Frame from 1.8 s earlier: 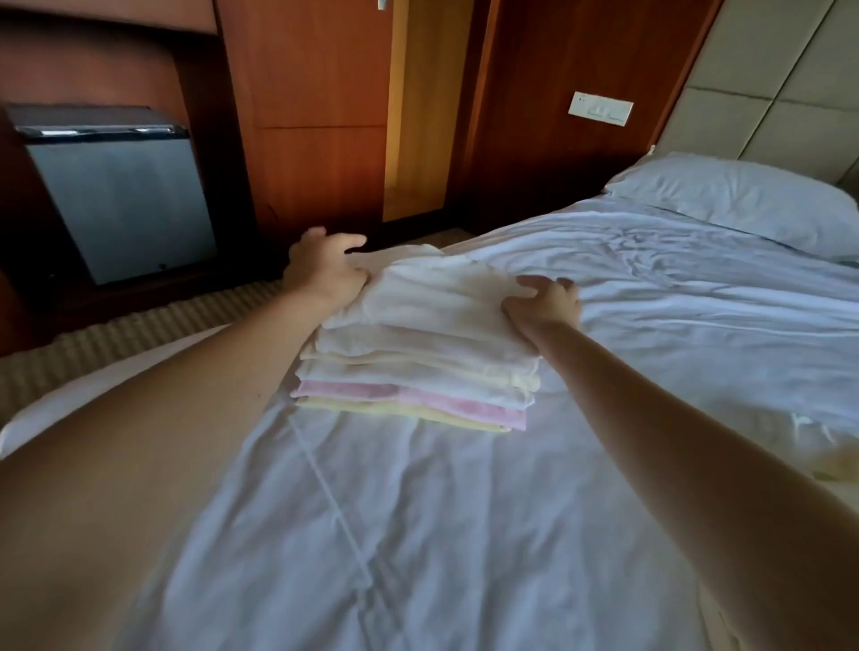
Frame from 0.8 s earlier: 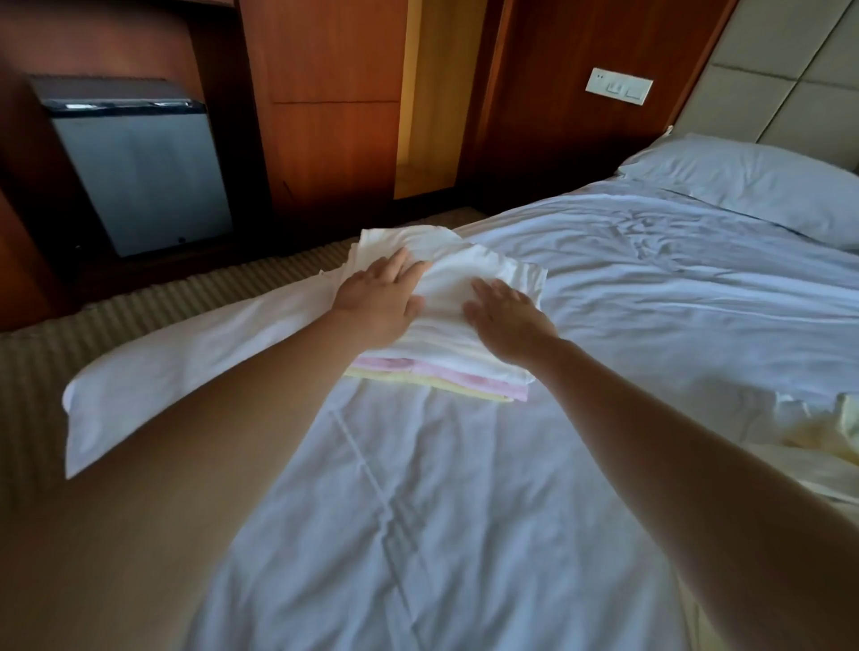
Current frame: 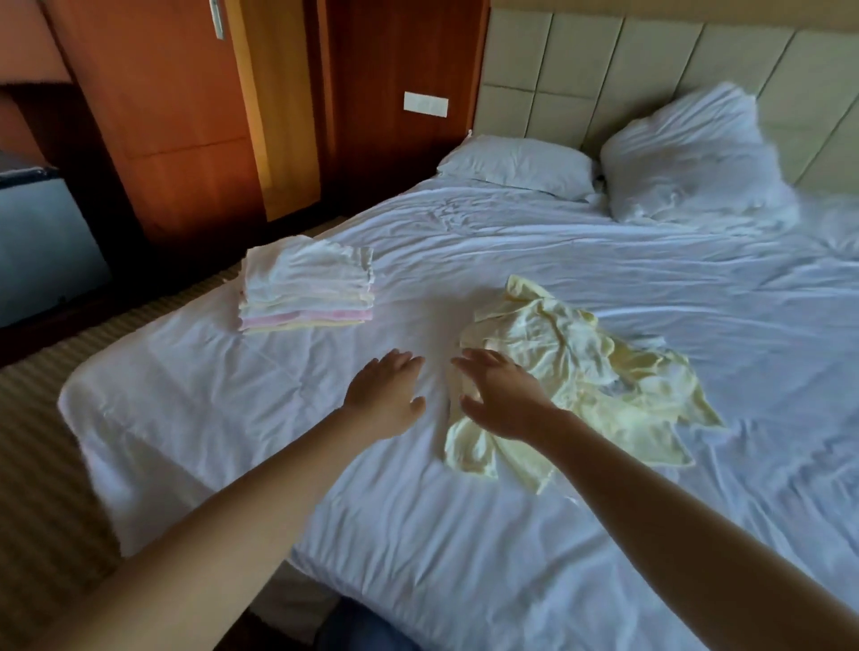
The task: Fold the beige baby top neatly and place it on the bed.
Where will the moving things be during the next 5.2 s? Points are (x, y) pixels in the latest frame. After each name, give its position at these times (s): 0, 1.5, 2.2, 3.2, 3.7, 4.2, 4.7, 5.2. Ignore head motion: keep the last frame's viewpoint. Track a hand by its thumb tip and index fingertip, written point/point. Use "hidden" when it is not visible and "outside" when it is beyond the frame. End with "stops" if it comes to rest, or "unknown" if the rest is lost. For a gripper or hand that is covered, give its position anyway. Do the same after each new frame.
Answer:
beige baby wrap top: (544, 356) (537, 404) outside outside (743, 560) (807, 427) (805, 434) (833, 444)
left hand: (425, 390)/(424, 349) (544, 415)/(533, 416) outside (774, 546)/(759, 539) outside outside outside outside
right hand: (459, 395)/(450, 351) (588, 418)/(583, 414) outside outside outside outside outside outside

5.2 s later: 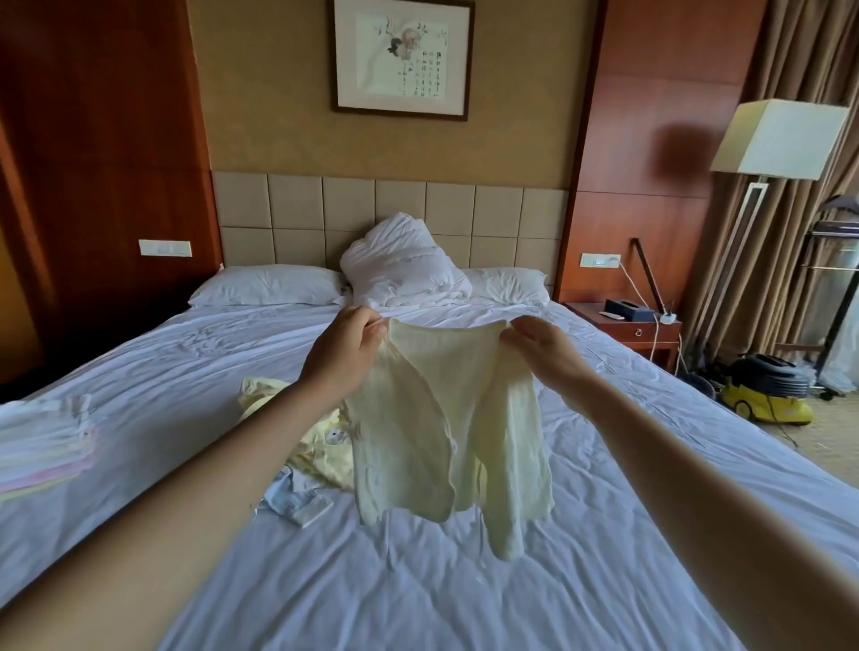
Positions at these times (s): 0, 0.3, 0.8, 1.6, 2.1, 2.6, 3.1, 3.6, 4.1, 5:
beige baby wrap top: (450, 416) (449, 410) (450, 411) (448, 553) (446, 549) (443, 561) (434, 547) (410, 545) (436, 534) (449, 533)
left hand: (382, 323)/(378, 330) (383, 315)/(382, 324) (401, 321)/(397, 327) (390, 429)/(373, 436) (403, 447)/(392, 451) (402, 475)/(394, 464) (407, 559)/(397, 555) (324, 525)/(309, 494) (463, 536)/(459, 536) (508, 549)/(487, 535)
right hand: (503, 332)/(501, 342) (506, 319)/(499, 323) (519, 335)/(511, 340) (493, 440)/(497, 448) (469, 453)/(474, 458) (465, 471)/(468, 458) (415, 532)/(435, 540) (387, 503)/(382, 506) (488, 526)/(475, 525) (498, 523)/(491, 505)

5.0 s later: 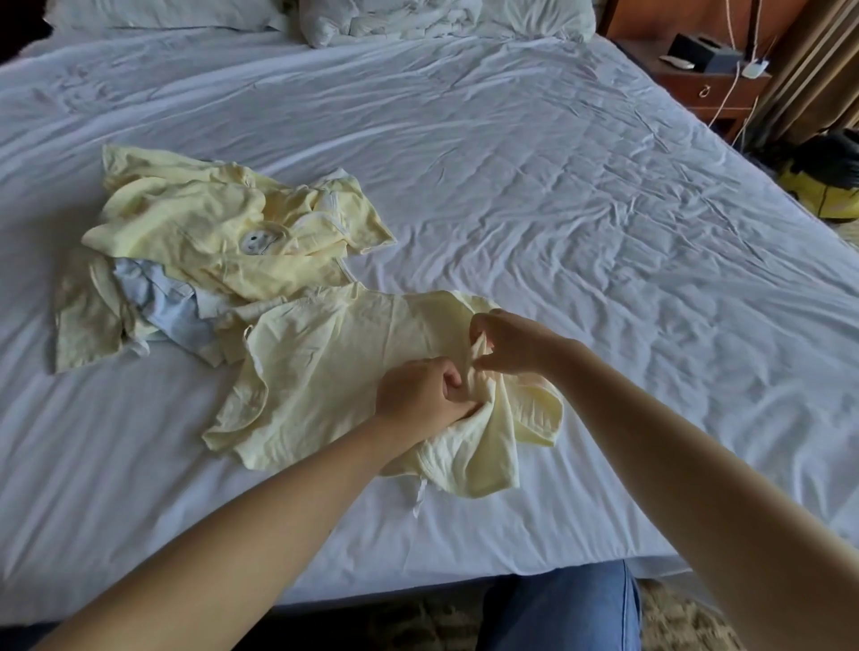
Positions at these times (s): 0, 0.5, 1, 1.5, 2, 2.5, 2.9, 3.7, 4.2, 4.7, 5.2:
beige baby wrap top: (409, 376) (398, 375) (382, 385) (384, 388) (394, 383) (399, 386) (396, 386) (388, 382) (388, 380) (403, 385) (403, 385)
left hand: (483, 401)/(458, 381) (475, 366)/(457, 369) (368, 334)/(359, 332) (371, 386)/(347, 355) (362, 414)/(377, 371) (354, 483)/(365, 442) (334, 468)/(341, 464) (465, 390)/(479, 365) (461, 379)/(483, 348) (431, 376)/(415, 348) (401, 388)/(408, 360)
right hand: (475, 364)/(469, 340) (475, 334)/(469, 330) (406, 313)/(407, 317) (413, 317)/(410, 313) (417, 391)/(414, 355) (447, 493)/(440, 445) (480, 473)/(459, 468) (554, 392)/(543, 366) (535, 390)/(547, 387) (451, 325)/(439, 295) (444, 324)/(442, 293)

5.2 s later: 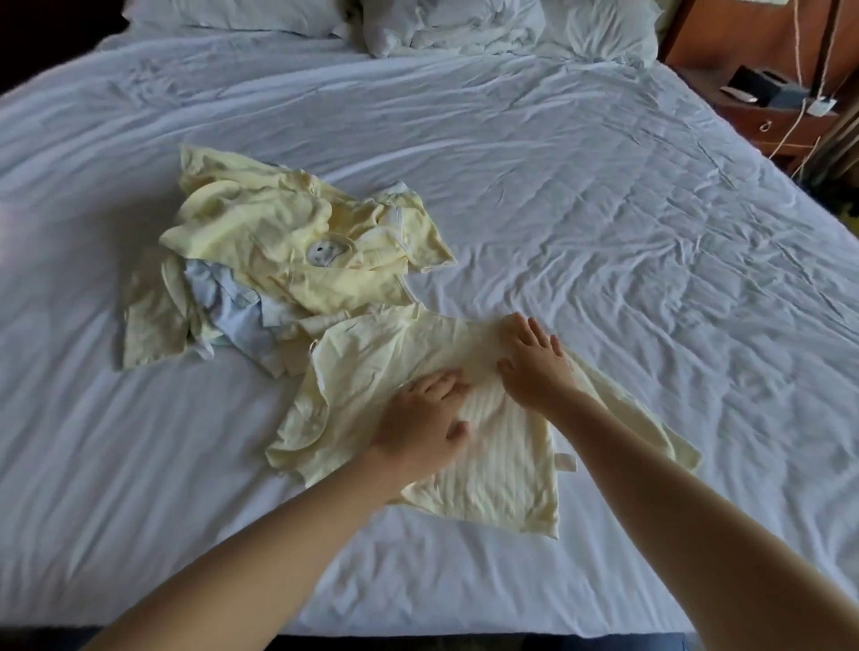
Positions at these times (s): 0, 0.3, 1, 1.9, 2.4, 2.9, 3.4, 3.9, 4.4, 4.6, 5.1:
beige baby wrap top: (456, 409) (437, 426) (432, 431) (469, 430) (464, 419) (461, 412) (450, 417) stops
left hand: (464, 420)/(469, 389) (346, 402)/(341, 397) (338, 416)/(295, 375) (430, 438)/(420, 443) (406, 439)/(397, 448) (352, 485)/(362, 468) (336, 480)/(318, 495) (301, 353)/(308, 316) (331, 340)/(308, 364) (320, 351)/(309, 356) (238, 353)/(247, 361)
right hand: (506, 354)/(504, 321) (374, 335)/(356, 313) (348, 326)/(337, 326) (480, 374)/(471, 367) (485, 395)/(471, 376) (423, 464)/(409, 428) (389, 475)/(385, 422) (360, 319)/(343, 304) (355, 340)/(359, 340) (357, 330)/(356, 331) (346, 336)/(344, 304)

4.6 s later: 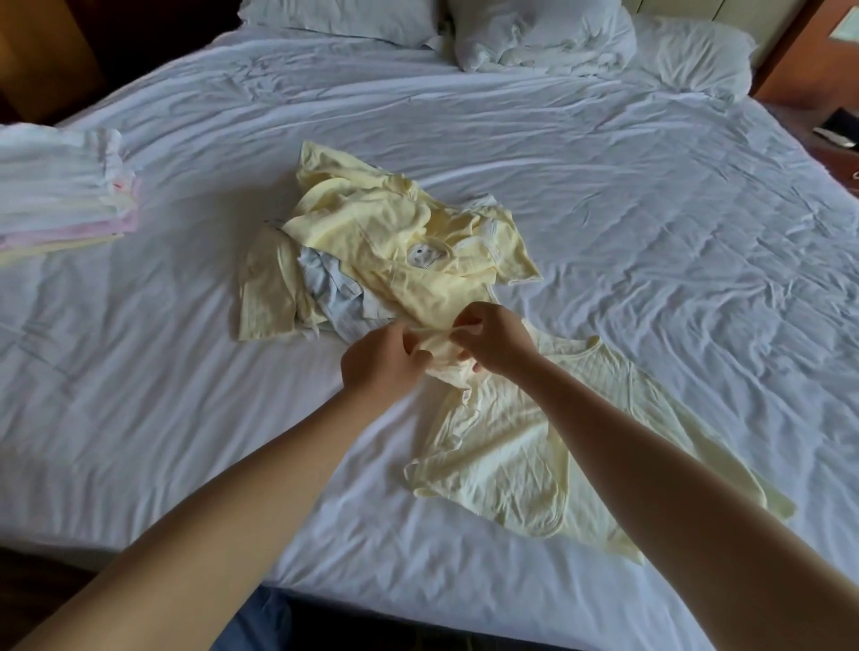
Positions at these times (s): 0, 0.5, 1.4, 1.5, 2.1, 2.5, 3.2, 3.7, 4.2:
beige baby wrap top: (537, 436) (532, 432) (519, 427) (520, 424) (529, 428) stops
left hand: (420, 348)/(409, 351) (348, 340)/(348, 348) (448, 340)/(466, 311) (464, 352)/(484, 323) (499, 376)/(503, 361) (505, 351)/(514, 338) (455, 431)/(450, 399) (442, 449)/(419, 461) (435, 442)/(414, 456)
right hand: (456, 333)/(456, 334) (445, 337)/(443, 307) (497, 282)/(490, 282) (533, 295)/(525, 292) (615, 382)/(605, 394) (590, 380)/(596, 352) (532, 456)/(533, 406) (542, 484)/(558, 438) (541, 491)/(577, 434)

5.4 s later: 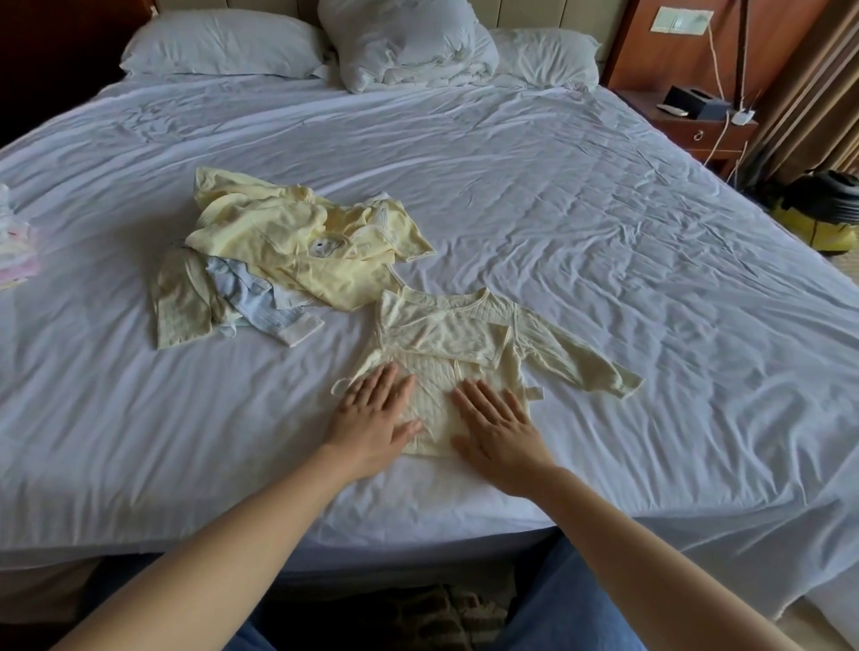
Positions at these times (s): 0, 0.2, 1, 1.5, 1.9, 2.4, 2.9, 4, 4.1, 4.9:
left hand: (425, 420)/(409, 370) (453, 377)/(438, 369) (542, 374)/(542, 336) (553, 355)/(545, 333) (443, 287)/(458, 289) (398, 314)/(394, 292) (422, 328)/(421, 300) (401, 298)/(393, 291) (400, 284)/(393, 278) (365, 374)/(373, 363)
right hand: (456, 433)/(455, 386) (493, 380)/(488, 369) (592, 367)/(611, 369) (601, 346)/(604, 338) (465, 285)/(460, 282) (449, 297)/(439, 292) (463, 335)/(483, 308) (484, 319)/(494, 307) (489, 301)/(496, 293) (517, 366)/(500, 362)

